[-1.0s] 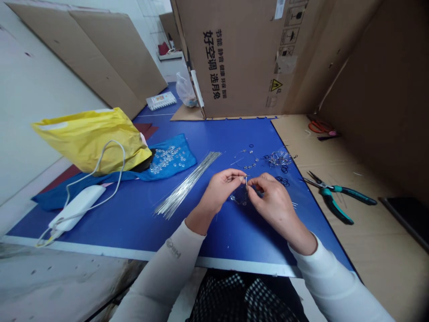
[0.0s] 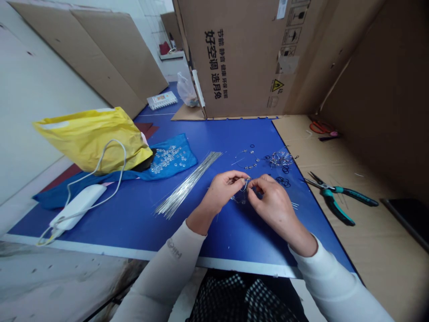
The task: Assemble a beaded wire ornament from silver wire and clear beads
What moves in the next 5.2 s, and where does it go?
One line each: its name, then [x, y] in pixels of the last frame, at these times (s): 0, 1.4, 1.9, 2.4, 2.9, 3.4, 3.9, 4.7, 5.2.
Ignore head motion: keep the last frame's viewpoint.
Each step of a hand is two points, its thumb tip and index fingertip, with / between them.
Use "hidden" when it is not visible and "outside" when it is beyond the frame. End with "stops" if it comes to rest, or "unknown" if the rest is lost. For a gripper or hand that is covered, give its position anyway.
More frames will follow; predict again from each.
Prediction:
left hand: [245, 181]/[249, 178] [247, 180]/[245, 176] [248, 179]/[246, 176] [247, 180]/[249, 177] [243, 182]/[249, 181] [243, 179]/[246, 180] [243, 175]/[244, 177] stops
right hand: [250, 188]/[247, 192] [256, 181]/[249, 177] [254, 181]/[248, 182] [253, 180]/[251, 180] [254, 180]/[251, 180] [258, 178]/[254, 173] [260, 182]/[255, 174] [250, 188]/[251, 173] [257, 186]/[251, 170]

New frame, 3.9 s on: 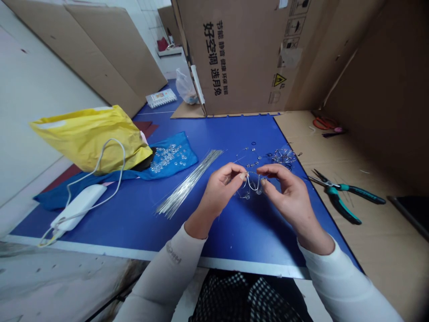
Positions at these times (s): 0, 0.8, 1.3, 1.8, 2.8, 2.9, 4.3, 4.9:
left hand: [245, 173]/[246, 176] [242, 172]/[243, 175] [242, 172]/[243, 175] [244, 172]/[244, 176] [247, 181]/[252, 182] [247, 181]/[252, 182] [248, 182]/[254, 181] [248, 180]/[252, 178]
right hand: [263, 180]/[257, 172] [252, 186]/[254, 171] [260, 185]/[253, 168] [265, 173]/[257, 170] [254, 185]/[255, 185] [253, 187]/[253, 187] [252, 186]/[255, 193] [253, 182]/[252, 185]

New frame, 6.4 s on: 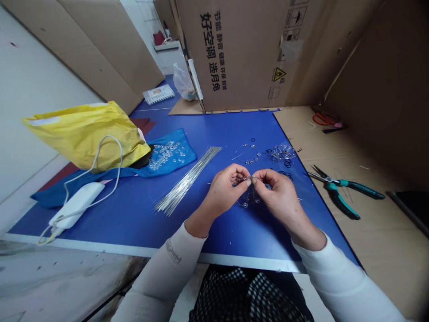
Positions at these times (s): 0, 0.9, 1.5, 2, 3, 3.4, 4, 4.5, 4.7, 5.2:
left hand: [251, 181]/[249, 177] [248, 185]/[249, 182] [250, 185]/[248, 181] [249, 182]/[247, 178] [243, 174]/[244, 172] [244, 174]/[243, 172] [243, 173]/[246, 175] [248, 181]/[252, 178] stops
right hand: [253, 179]/[251, 182] [253, 182]/[250, 186] [256, 176]/[252, 186] [258, 175]/[257, 178] [255, 180]/[250, 183] [254, 181]/[250, 184] [255, 179]/[252, 185] [261, 173]/[258, 180] stops

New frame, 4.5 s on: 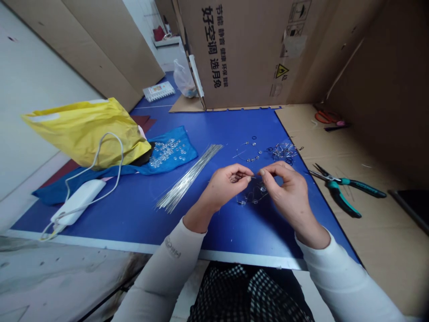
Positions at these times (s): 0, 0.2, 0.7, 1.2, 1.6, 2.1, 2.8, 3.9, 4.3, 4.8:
beaded silver wire ornament: [252, 189] [253, 190] [252, 190] [251, 189] [250, 189] [250, 186] [248, 194] [245, 197] [248, 198] [253, 196]
left hand: [250, 179]/[253, 176] [251, 180]/[254, 176] [249, 179]/[253, 177] [247, 177]/[251, 176] [245, 177]/[249, 177] [248, 177]/[250, 177] [249, 183]/[252, 183] [246, 182]/[247, 182] [249, 185]/[251, 185] [252, 183]/[254, 183]
right hand: [262, 171]/[259, 178] [263, 170]/[260, 178] [261, 172]/[259, 179] [260, 172]/[258, 179] [260, 171]/[255, 181] [254, 177]/[254, 177] [253, 180]/[257, 183] [252, 183]/[246, 180] [255, 177]/[253, 180] [255, 176]/[255, 180]

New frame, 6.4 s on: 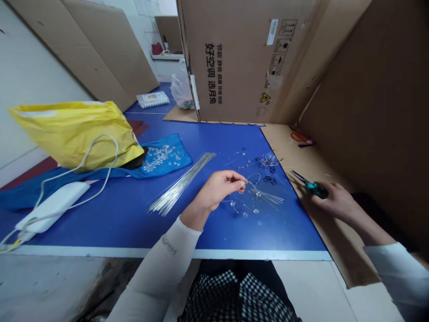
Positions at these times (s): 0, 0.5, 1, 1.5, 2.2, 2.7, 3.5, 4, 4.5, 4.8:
beaded silver wire ornament: [248, 195] [245, 197] [247, 195] [248, 195] [246, 199] [246, 189] [241, 187] [242, 192] [244, 193] [245, 196]
green-handled needle-nose pliers: [314, 188] [288, 201] [286, 199] [291, 199] [288, 198] [282, 204] [262, 203] [265, 203] [269, 205] [271, 206]
left hand: [245, 184]/[246, 183] [247, 186]/[249, 185] [247, 188]/[251, 189] [245, 189]/[251, 191] [244, 188]/[250, 190] [243, 180]/[245, 178] [239, 183]/[241, 181] [237, 184]/[241, 184] [239, 185]/[243, 188] [240, 187]/[243, 190]
right hand: [313, 193]/[312, 186] [286, 208]/[281, 195] [283, 206]/[281, 193] [289, 208]/[288, 190] [287, 206]/[287, 191] [279, 211]/[281, 196] [260, 207]/[265, 194] [263, 208]/[269, 194] [266, 211]/[272, 197] [268, 212]/[274, 199]

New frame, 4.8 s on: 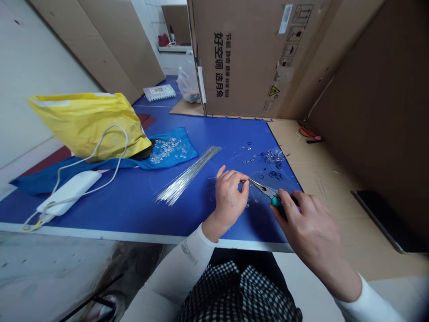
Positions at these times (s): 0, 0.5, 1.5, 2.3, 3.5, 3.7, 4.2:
beaded silver wire ornament: [250, 189] [255, 194] [256, 194] [259, 201] [259, 205] stops
green-handled needle-nose pliers: [276, 199] [283, 201] [295, 203] [297, 205] [295, 206] stops
left hand: [245, 180]/[249, 183] [250, 186]/[254, 191] [253, 186]/[255, 190] [257, 190]/[258, 194] [257, 194]/[259, 197] stops
right hand: [274, 205]/[280, 192] [285, 208]/[288, 195] [294, 212]/[294, 194] [295, 212]/[295, 194] [293, 214]/[294, 198] [292, 214]/[293, 199] [294, 215]/[295, 202]

